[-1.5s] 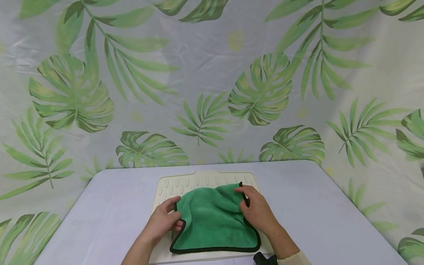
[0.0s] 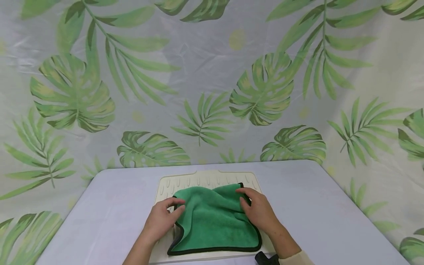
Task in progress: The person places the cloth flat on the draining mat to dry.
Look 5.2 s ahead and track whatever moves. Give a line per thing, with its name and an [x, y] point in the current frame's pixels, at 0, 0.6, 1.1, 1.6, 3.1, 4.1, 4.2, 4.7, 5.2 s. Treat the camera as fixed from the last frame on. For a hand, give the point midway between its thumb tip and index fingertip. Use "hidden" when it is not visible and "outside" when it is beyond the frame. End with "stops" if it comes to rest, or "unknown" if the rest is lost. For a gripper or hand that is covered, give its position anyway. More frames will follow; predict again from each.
green cloth with black trim: [213, 219] [216, 219] [216, 218] [214, 218] [208, 215] stops
left hand: [189, 203] [188, 203] [183, 198] [180, 200] [176, 219] [179, 182] [178, 181] [178, 191] [172, 227]
right hand: [240, 194] [236, 194] [244, 193] [245, 192] [246, 213] [241, 179] [242, 177] [241, 189] [249, 213]

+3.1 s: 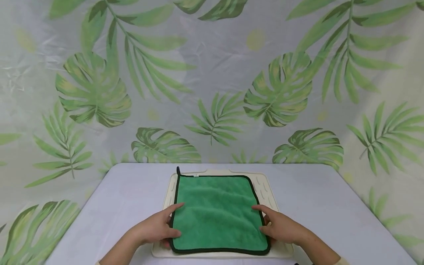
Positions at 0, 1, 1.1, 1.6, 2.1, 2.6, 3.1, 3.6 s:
left hand: [186, 216] [190, 180] [189, 179] [189, 189] [183, 224] [192, 226] [189, 223] unknown
right hand: [256, 215] [252, 180] [253, 178] [252, 190] [259, 216] [255, 226] [258, 222] unknown

